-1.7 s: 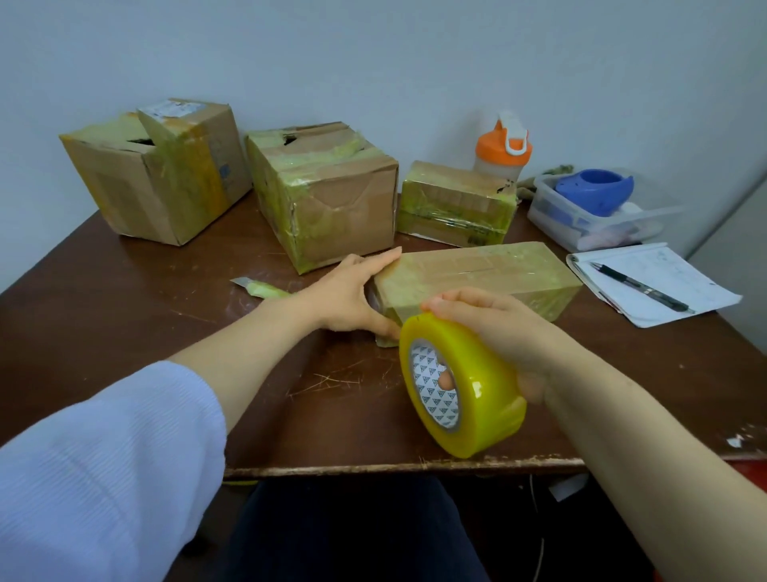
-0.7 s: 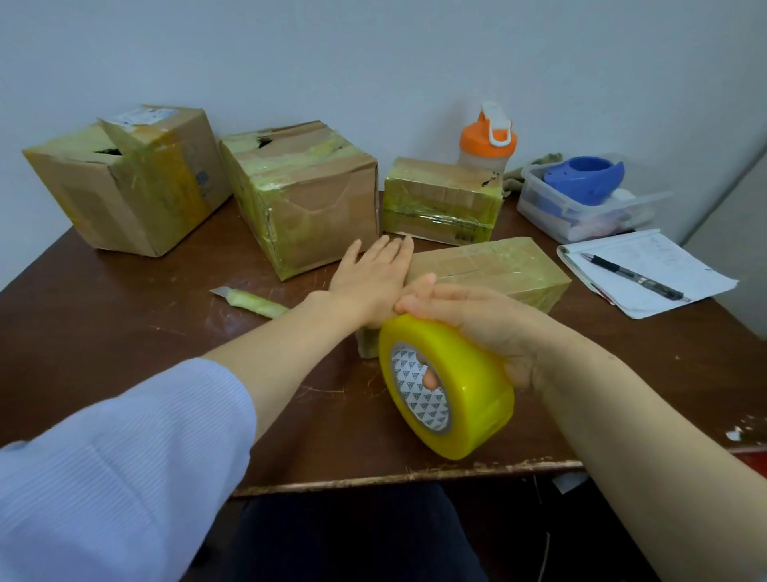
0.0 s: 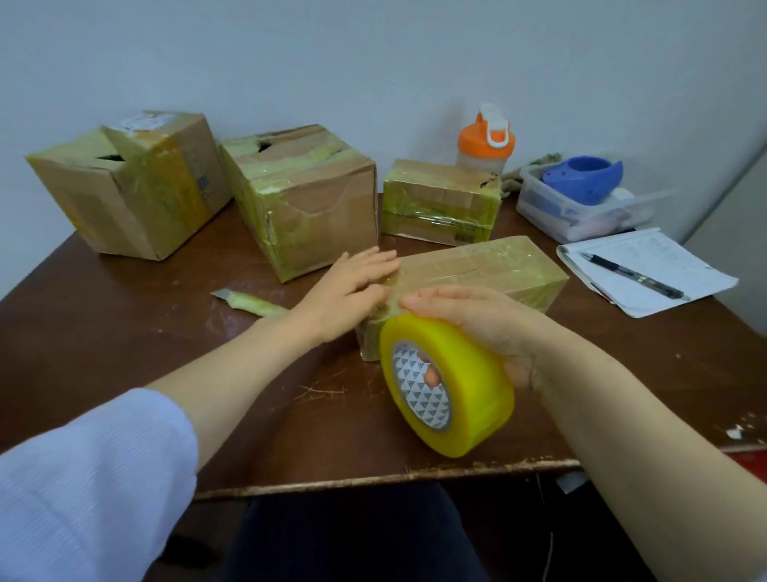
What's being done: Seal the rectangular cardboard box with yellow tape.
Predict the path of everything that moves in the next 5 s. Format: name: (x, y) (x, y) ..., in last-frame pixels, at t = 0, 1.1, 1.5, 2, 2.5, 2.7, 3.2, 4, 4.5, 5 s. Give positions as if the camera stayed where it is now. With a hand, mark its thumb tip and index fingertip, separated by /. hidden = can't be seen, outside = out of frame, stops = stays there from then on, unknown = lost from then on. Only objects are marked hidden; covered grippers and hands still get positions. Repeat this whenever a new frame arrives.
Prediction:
long rectangular cardboard box with white label: (467, 280) (442, 290) (384, 303) (462, 268) (460, 262) (457, 263) (451, 253) (434, 284) (367, 297) (448, 267)
roll of yellow tape: (447, 383) (391, 216) (425, 276) (427, 344) (428, 345) (431, 344) (444, 336) (379, 216) (406, 279) (426, 373)
left hand: (388, 287)/(402, 251) (348, 245)/(369, 255) (350, 258)/(361, 257) (349, 248)/(368, 260) (406, 219)/(387, 257) (406, 228)/(388, 273) (370, 264)/(400, 237) (342, 244)/(358, 248) (344, 256)/(350, 258) (336, 249)/(342, 259)
right hand: (396, 302)/(391, 307) (382, 134)/(369, 130) (398, 167)/(386, 188) (414, 258)/(400, 265) (412, 275)/(402, 280) (418, 273)/(407, 276) (430, 253)/(419, 257) (359, 157)/(376, 146) (370, 187)/(369, 193) (379, 290)/(377, 299)

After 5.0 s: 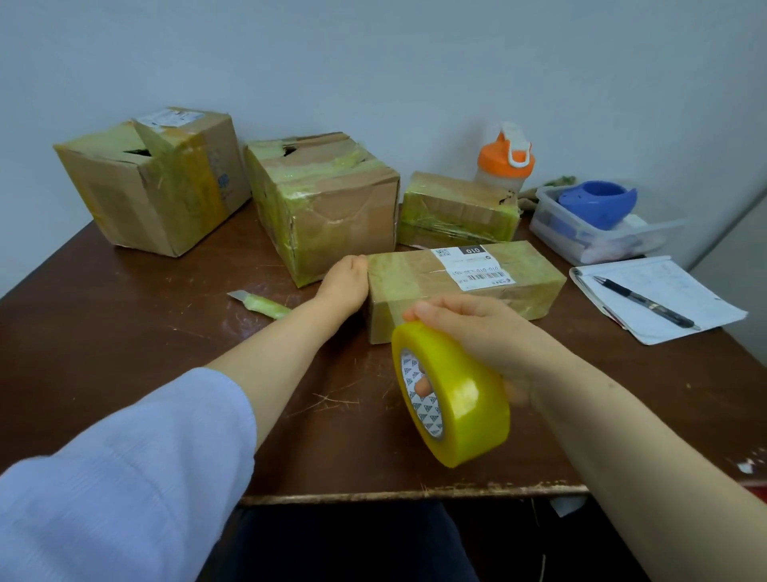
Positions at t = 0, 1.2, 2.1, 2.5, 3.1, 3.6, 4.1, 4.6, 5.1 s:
long rectangular cardboard box with white label: (465, 283) (465, 283) (468, 278) (383, 315) (383, 314) (483, 274) (477, 273) (476, 275) (467, 272)
roll of yellow tape: (449, 391) (449, 387) (463, 385) (442, 277) (434, 299) (438, 355) (438, 360) (447, 360) (452, 362)
left hand: (355, 259)/(359, 269) (411, 253)/(384, 231) (395, 306)/(409, 270) (367, 262)/(400, 273) (365, 254)/(376, 259) (394, 222)/(400, 246) (423, 237)/(397, 275) (442, 261)/(420, 227) (401, 262)/(403, 252)
right hand: (407, 306)/(401, 314) (404, 305)/(399, 312) (421, 314)/(415, 305) (415, 188)/(398, 213) (417, 213)/(404, 211) (423, 294)/(413, 288) (422, 305)/(413, 297) (430, 309)/(422, 301) (442, 306)/(434, 300)

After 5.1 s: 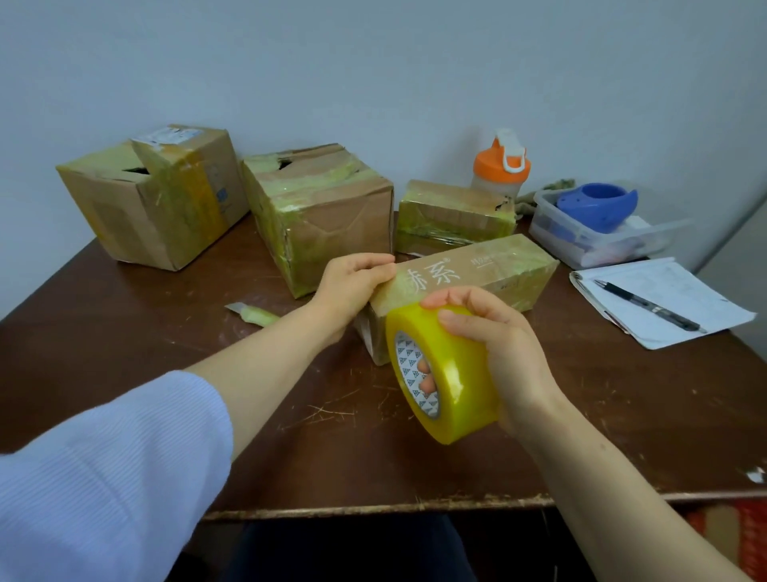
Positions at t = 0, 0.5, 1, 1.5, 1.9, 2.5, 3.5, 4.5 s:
long rectangular cardboard box with white label: (461, 278) (443, 343) (448, 330) (534, 292) (473, 308) (479, 309) (483, 306) (435, 320)
roll of yellow tape: (441, 372) (418, 282) (399, 254) (424, 332) (429, 402) (429, 406) (429, 407) (393, 244)
left hand: (395, 270)/(397, 260) (362, 268)/(380, 277) (361, 277)/(373, 266) (364, 277)/(374, 275) (353, 280)/(372, 271) (429, 284)/(412, 252) (401, 294)/(404, 264) (350, 263)/(379, 267)
right hand: (431, 315)/(422, 309) (398, 198)/(394, 195) (380, 186)/(388, 186) (381, 243)/(372, 247) (388, 318)/(385, 326) (385, 327)/(386, 324) (391, 323)/(388, 329) (368, 172)/(362, 189)

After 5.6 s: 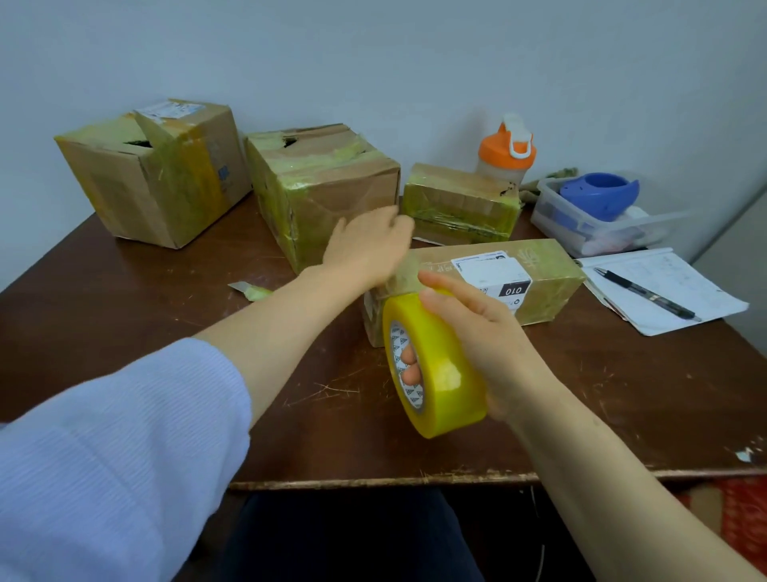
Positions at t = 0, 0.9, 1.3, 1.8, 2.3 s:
roll of yellow tape: (434, 364) (417, 367) (412, 362) (427, 350) (427, 350)
left hand: (400, 214)/(407, 235) (436, 231)/(408, 266) (415, 232)/(406, 221) (258, 238)/(275, 226) (182, 258)/(209, 241)
right hand: (417, 294)/(413, 271) (404, 301)/(407, 279) (394, 292)/(429, 251) (285, 298)/(269, 264) (267, 309)/(272, 292)

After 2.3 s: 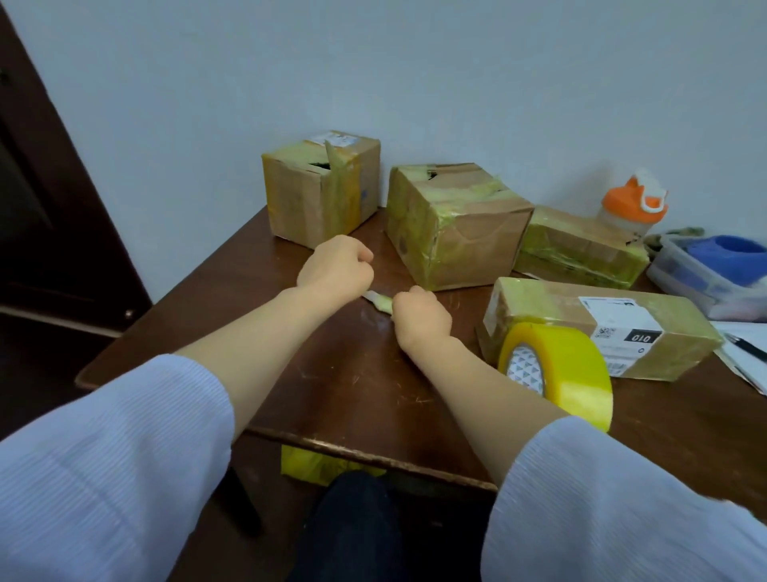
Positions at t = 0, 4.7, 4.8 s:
roll of yellow tape: (555, 379) (438, 358) (433, 356)
pale green utility knife: (383, 304) (563, 388) (563, 388)
left hand: (355, 261)/(372, 250) (493, 295)/(467, 296) (488, 294)/(459, 291)
right hand: (401, 316)/(403, 302) (511, 318)/(503, 265) (504, 320)/(501, 267)

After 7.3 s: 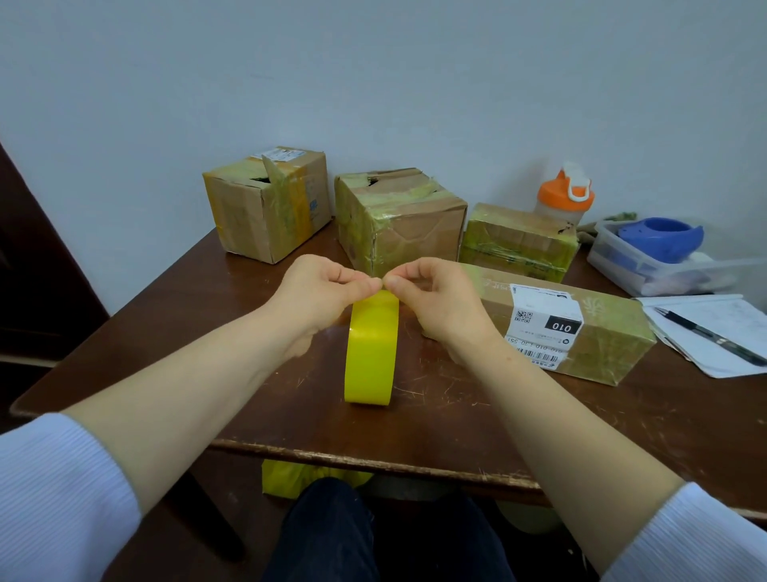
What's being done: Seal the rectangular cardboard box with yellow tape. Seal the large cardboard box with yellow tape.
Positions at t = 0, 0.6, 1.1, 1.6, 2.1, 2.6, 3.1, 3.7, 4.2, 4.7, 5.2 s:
long rectangular cardboard box with white label: (539, 324) (539, 324) (539, 324) (539, 324) (539, 324) (539, 324) (538, 321) (360, 220) (164, 280) (250, 298) (267, 278)
roll of yellow tape: (373, 346) (277, 299) (272, 314) (272, 314) (272, 314) (272, 314) (272, 314) (272, 314) (271, 325) (349, 354) (349, 359)
left hand: (383, 282)/(376, 288) (313, 316)/(295, 259) (501, 294)/(499, 256) (499, 276)/(477, 254) (498, 257)/(471, 270) (465, 262)/(475, 248) (465, 258)/(459, 268) (264, 171)/(272, 201) (28, 258)/(35, 267) (144, 247)/(111, 267) (247, 254)/(185, 248)
right hand: (385, 274)/(383, 281) (443, 282)/(437, 261) (513, 269)/(514, 277) (517, 272)/(516, 282) (519, 272)/(519, 284) (520, 272)/(520, 282) (589, 298)/(614, 279) (450, 181)/(467, 156) (279, 332)/(278, 286) (306, 364)/(349, 353) (290, 307)/(332, 281)

